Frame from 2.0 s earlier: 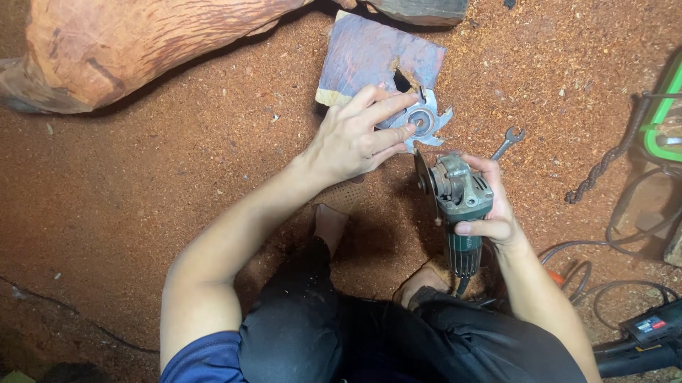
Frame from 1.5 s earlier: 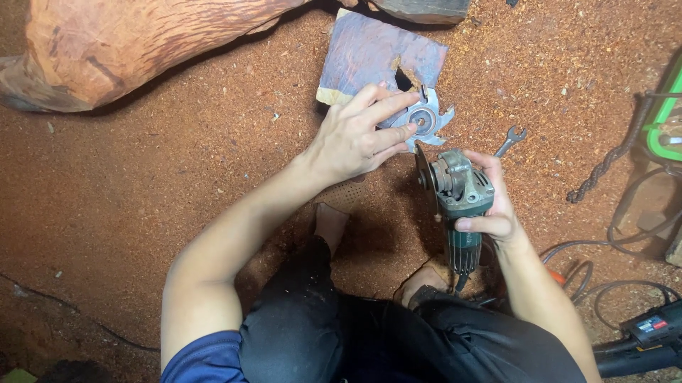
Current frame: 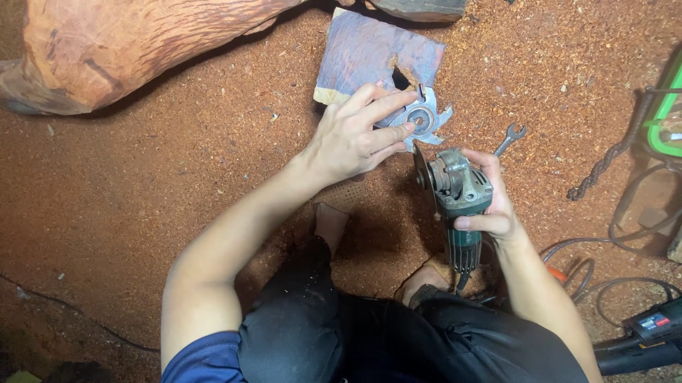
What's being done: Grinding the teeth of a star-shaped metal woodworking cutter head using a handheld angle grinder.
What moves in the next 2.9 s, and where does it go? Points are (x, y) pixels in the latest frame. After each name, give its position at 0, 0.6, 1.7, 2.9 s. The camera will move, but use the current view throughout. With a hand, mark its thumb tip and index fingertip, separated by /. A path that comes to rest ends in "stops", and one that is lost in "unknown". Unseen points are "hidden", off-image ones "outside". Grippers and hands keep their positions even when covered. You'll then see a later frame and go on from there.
green angle grinder: (460, 201) (459, 204) (460, 202) (499, 226)
left hand: (408, 144)/(407, 133) (408, 144)/(408, 133) (407, 144)/(407, 133) (409, 128)/(400, 96)
right hand: (453, 225)/(465, 152) (457, 223)/(468, 152) (455, 221)/(467, 150) (508, 250)/(532, 188)

